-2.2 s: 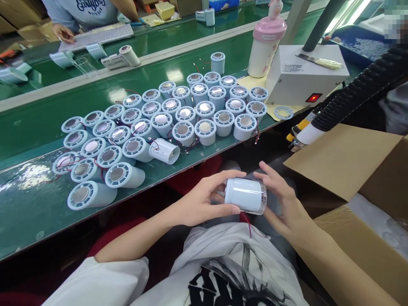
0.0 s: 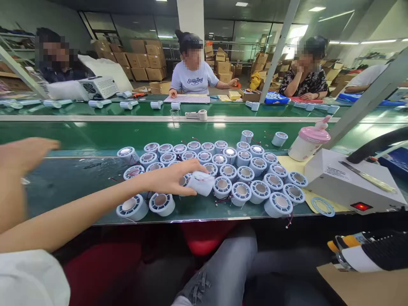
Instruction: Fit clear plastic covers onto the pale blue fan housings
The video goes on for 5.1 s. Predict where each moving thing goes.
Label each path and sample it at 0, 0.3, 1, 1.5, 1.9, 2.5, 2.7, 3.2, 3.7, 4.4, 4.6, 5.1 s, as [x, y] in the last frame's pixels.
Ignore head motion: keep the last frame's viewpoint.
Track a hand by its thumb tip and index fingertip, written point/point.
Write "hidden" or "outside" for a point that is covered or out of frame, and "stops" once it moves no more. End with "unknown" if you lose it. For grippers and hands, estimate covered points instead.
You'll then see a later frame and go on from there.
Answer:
pale blue fan housing: [201, 183] [230, 244] [271, 273] [278, 273] [282, 283] [316, 256] [324, 256] [297, 284] [298, 301] [297, 305] [295, 293] [322, 268]
clear plastic cover: hidden outside [288, 286] [293, 288] [298, 295] [322, 269] [331, 267] [314, 302] outside outside [307, 305] [330, 280]
left hand: [196, 193]/[208, 177] [236, 222]/[239, 231] outside/[288, 264] outside/[287, 253] outside/[294, 263] [327, 263]/[323, 241] [336, 260]/[331, 240] outside/[309, 269] outside/[321, 290] outside/[319, 295] outside/[306, 273] [328, 283]/[331, 254]

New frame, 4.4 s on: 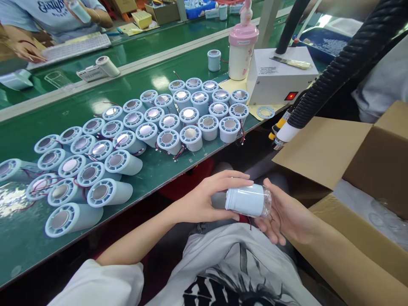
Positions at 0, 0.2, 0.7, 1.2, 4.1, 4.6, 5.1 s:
pale blue fan housing: [245, 201] [243, 194] [266, 163] [266, 155] [166, 52] stops
clear plastic cover: [256, 201] [253, 196] [273, 167] [273, 160] [167, 55] stops
pale blue fan housing: [169, 141] [169, 141] [169, 141] [169, 141] [164, 145] [164, 152] [188, 184]
left hand: [241, 228]/[256, 185] [242, 219]/[248, 176] [265, 172]/[267, 151] [259, 163]/[260, 146] [167, 157]/[164, 143] [173, 159]/[163, 145] [183, 163]/[195, 171]
right hand: [259, 179]/[257, 219] [262, 187]/[254, 188] [260, 182]/[275, 169] [257, 175]/[271, 161] unknown

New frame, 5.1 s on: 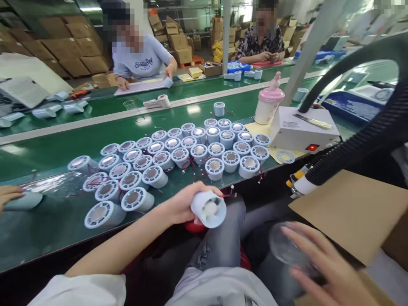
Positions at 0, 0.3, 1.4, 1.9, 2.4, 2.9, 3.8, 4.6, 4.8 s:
pale blue fan housing: [208, 208] [240, 234] [260, 232] [263, 231] [287, 202] [279, 206] [281, 216] [280, 230] [278, 233]
clear plastic cover: hidden [265, 219] [272, 239] [275, 237] [292, 211] [293, 220] [297, 232] [292, 241] [290, 244]
left hand: [209, 188]/[216, 198] [255, 227]/[252, 232] [255, 260]/[268, 213] [257, 253]/[268, 206] [293, 199]/[292, 188] [274, 214]/[278, 196] [267, 224]/[277, 230] [264, 257]/[283, 204] [259, 257]/[284, 215]

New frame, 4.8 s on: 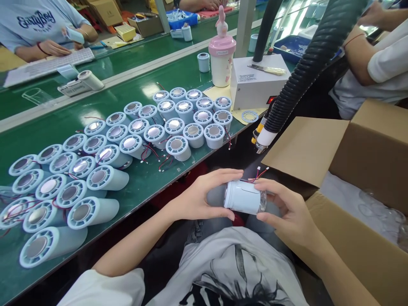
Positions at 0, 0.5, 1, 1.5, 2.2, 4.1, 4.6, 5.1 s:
pale blue fan housing: [243, 197] [243, 198] [245, 201] [245, 205] [241, 200] [151, 78] stops
clear plastic cover: [257, 201] [257, 202] [257, 203] [256, 208] [250, 202] [152, 81] stops
pale blue fan housing: [178, 148] [178, 148] [178, 148] [178, 148] [178, 148] [178, 148] [171, 156] [174, 179]
left hand: [233, 223]/[247, 178] [234, 225]/[247, 179] [239, 229]/[253, 184] [235, 231]/[251, 187] [238, 225]/[244, 181] [158, 117]/[153, 122] [181, 166]/[175, 151] [180, 173]/[182, 172]
right hand: [256, 215]/[256, 190] [256, 216]/[257, 192] [263, 206]/[257, 190] [261, 189]/[255, 201] [255, 200]/[249, 193] unknown

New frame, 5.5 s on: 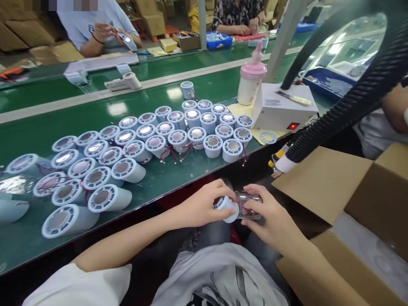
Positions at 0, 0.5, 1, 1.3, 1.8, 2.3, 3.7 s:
pale blue fan housing: [228, 208] [240, 210] [243, 217] [245, 217] [268, 182] [267, 185] [261, 227]
clear plastic cover: [249, 206] [250, 214] [255, 222] [256, 221] [280, 191] [281, 192] [272, 232]
left hand: [236, 216]/[237, 203] [242, 230]/[246, 196] [238, 245]/[253, 199] [238, 242]/[250, 194] [274, 180]/[275, 171] [264, 189]/[264, 172] [242, 252]/[268, 212]
right hand: [246, 214]/[244, 215] [256, 211]/[254, 212] [253, 236]/[252, 208] [256, 233]/[255, 207] [272, 194]/[276, 187] [269, 200]/[273, 186] [277, 208]/[261, 234]

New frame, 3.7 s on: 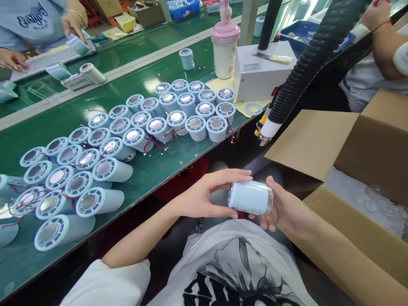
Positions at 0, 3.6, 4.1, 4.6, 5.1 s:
pale blue fan housing: [249, 197] [154, 68] stops
clear plastic cover: [259, 199] [157, 71] stops
pale blue fan housing: [158, 128] [160, 162] [218, 193] [229, 187] [231, 191]
clear plastic cover: hidden [237, 191] [241, 178] [241, 187] [244, 191]
left hand: [236, 223]/[254, 181] [154, 138]/[170, 155] [228, 181]/[229, 186] [233, 208]/[237, 172] [233, 215]/[237, 170]
right hand: [263, 176]/[253, 204] [243, 199]/[229, 181] [240, 188]/[233, 184] [246, 173]/[250, 187] [245, 205]/[241, 184]

